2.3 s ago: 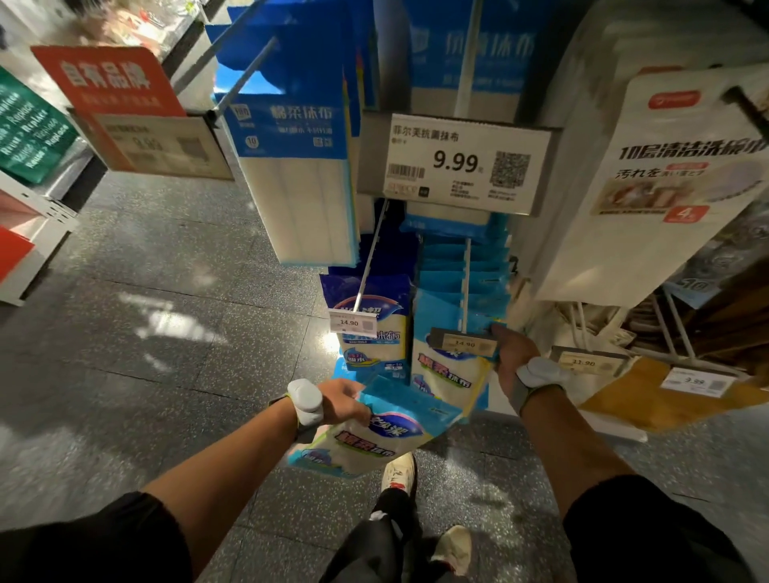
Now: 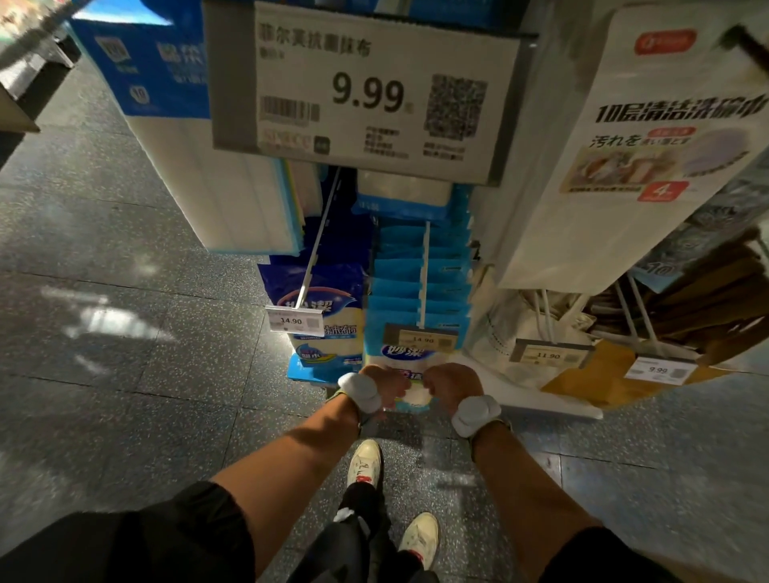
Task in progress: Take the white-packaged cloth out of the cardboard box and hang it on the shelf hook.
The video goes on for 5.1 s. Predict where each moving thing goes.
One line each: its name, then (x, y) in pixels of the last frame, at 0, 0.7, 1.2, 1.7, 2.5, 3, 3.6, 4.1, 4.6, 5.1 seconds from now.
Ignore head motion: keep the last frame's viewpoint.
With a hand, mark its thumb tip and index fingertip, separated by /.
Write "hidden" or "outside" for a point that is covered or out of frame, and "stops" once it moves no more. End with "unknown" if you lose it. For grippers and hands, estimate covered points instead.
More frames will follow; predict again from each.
blue and yellow cloth pack: (408, 358) (406, 328) stops
left hand: (400, 386)/(404, 394) (400, 368)/(398, 351) (493, 433)/(492, 448) outside outside outside outside outside outside outside
right hand: (429, 377)/(426, 387) (423, 363)/(426, 356) (531, 416)/(517, 432) outside outside outside outside outside outside outside

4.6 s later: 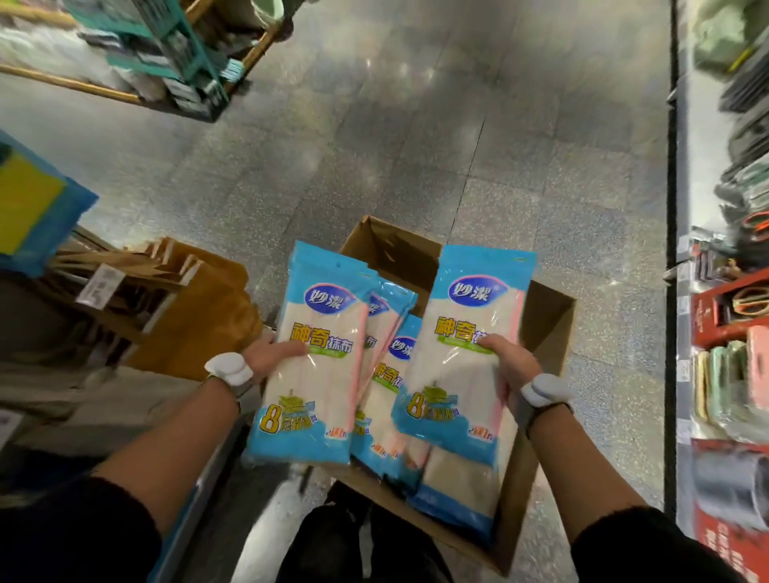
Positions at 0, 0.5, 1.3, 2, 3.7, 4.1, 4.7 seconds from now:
stack of white cloth packs: (312, 358) (257, 392) outside outside hidden hidden outside
white cloth pack with blue ends: (465, 351) (323, 358) outside outside outside outside outside
left hand: (310, 354)/(305, 351) (251, 364)/(275, 375) outside outside unknown
right hand: (474, 339)/(474, 342) (336, 335)/(331, 332) (12, 548)/(57, 506) outside outside outside/(5, 490) outside/(1, 504)

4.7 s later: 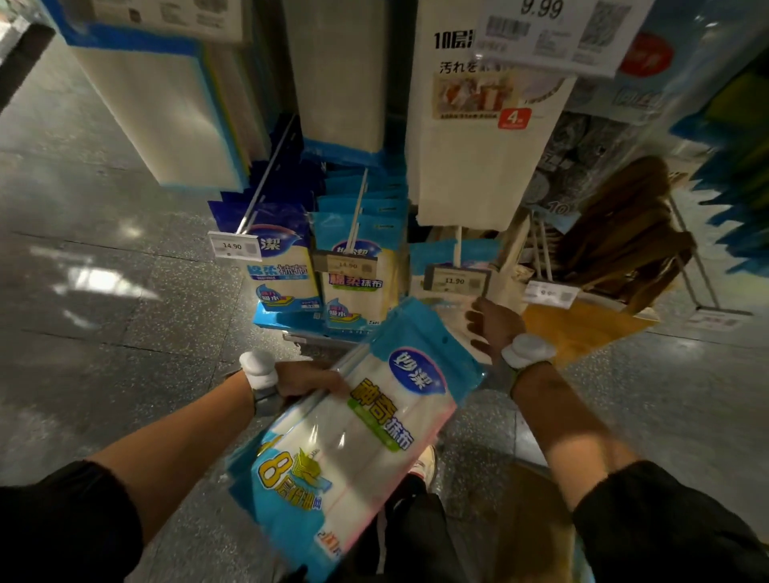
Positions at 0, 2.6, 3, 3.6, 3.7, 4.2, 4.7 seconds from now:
stack of white cloth packs: (354, 433) (371, 426) (371, 425) (372, 424) (378, 425) (391, 445) (369, 424)
white cloth pack with blue ends: hidden (435, 297) (448, 290) (450, 272) stops
left hand: (347, 403)/(345, 392) (376, 403)/(386, 390) unknown
right hand: (480, 294)/(469, 304) (481, 284)/(472, 295) (472, 273)/(468, 275) (497, 304)/(469, 316) (473, 323)/(473, 340) (465, 363)/(463, 363) (493, 358)/(481, 355)

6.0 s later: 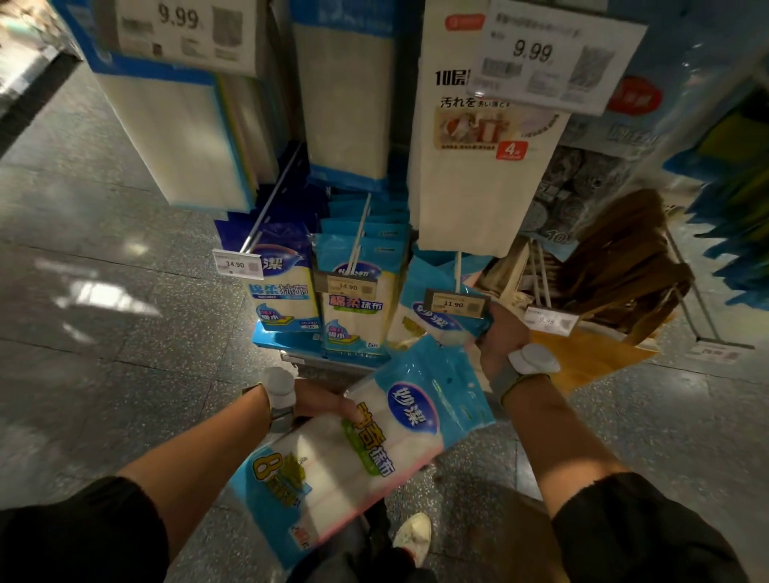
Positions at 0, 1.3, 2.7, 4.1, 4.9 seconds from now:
stack of white cloth packs: (361, 447) (391, 467) (356, 451) (367, 433) (365, 426)
white cloth pack with blue ends: (435, 313) (452, 301) (452, 301) hidden hidden
white cloth pack with blue ends: hidden hidden (505, 441) (434, 315) (448, 301)
left hand: (363, 423)/(371, 408) (399, 444)/(395, 440) (364, 413)/(362, 421) (386, 401)/(387, 384) (380, 394)/(379, 382)
right hand: (482, 304)/(469, 306) (475, 378)/(474, 403) (525, 369)/(519, 380) (483, 308)/(475, 314) (480, 267)/(473, 267)

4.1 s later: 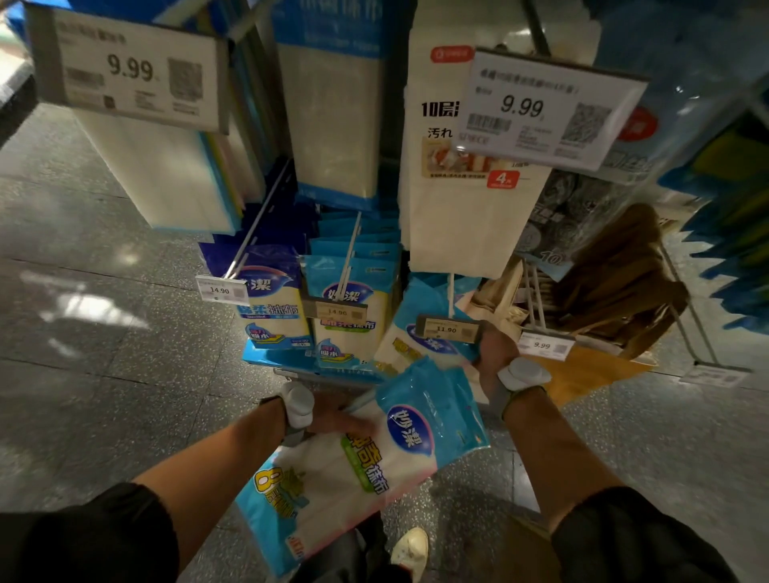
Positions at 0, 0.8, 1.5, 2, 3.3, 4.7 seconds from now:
stack of white cloth packs: (358, 463) (355, 455) (378, 488) (352, 473) (366, 462) (363, 486)
white cloth pack with blue ends: (427, 337) (441, 323) (446, 315) (446, 315) hidden hidden
white cloth pack with blue ends: hidden hidden hidden (403, 499) (430, 340) (444, 312)
left hand: (377, 429)/(378, 409) (371, 421)/(370, 407) (382, 467)/(379, 449) (377, 445)/(376, 445) (380, 444)/(383, 419) (370, 476)/(367, 453)
right hand: (476, 328)/(468, 334) (473, 287)/(466, 286) (444, 390)/(448, 425) (473, 400)/(463, 398) (473, 322)/(464, 326) (465, 376)/(450, 378)

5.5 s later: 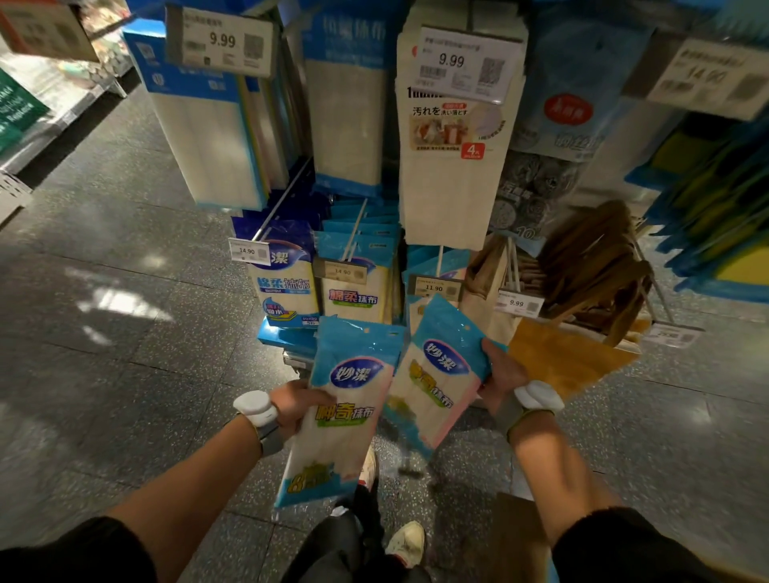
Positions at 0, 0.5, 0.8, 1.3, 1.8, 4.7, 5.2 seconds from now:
stack of white cloth packs: (336, 411) (351, 391) (356, 379) (355, 373) (356, 367) (435, 287) (435, 287)
white cloth pack with blue ends: (435, 375) (441, 352) (427, 321) (419, 302) (427, 289) hidden hidden
left hand: (338, 408)/(334, 397) (357, 393)/(361, 374) (360, 378)/(367, 364) (360, 371)/(365, 363) (355, 367)/(364, 356) (422, 329)/(423, 333) (505, 390)/(505, 416)
right hand: (481, 342)/(470, 343) (468, 314)/(459, 323) (457, 302)/(449, 307) (458, 295)/(449, 295) (471, 265)/(461, 264) (440, 314)/(433, 324) (547, 365)/(517, 394)

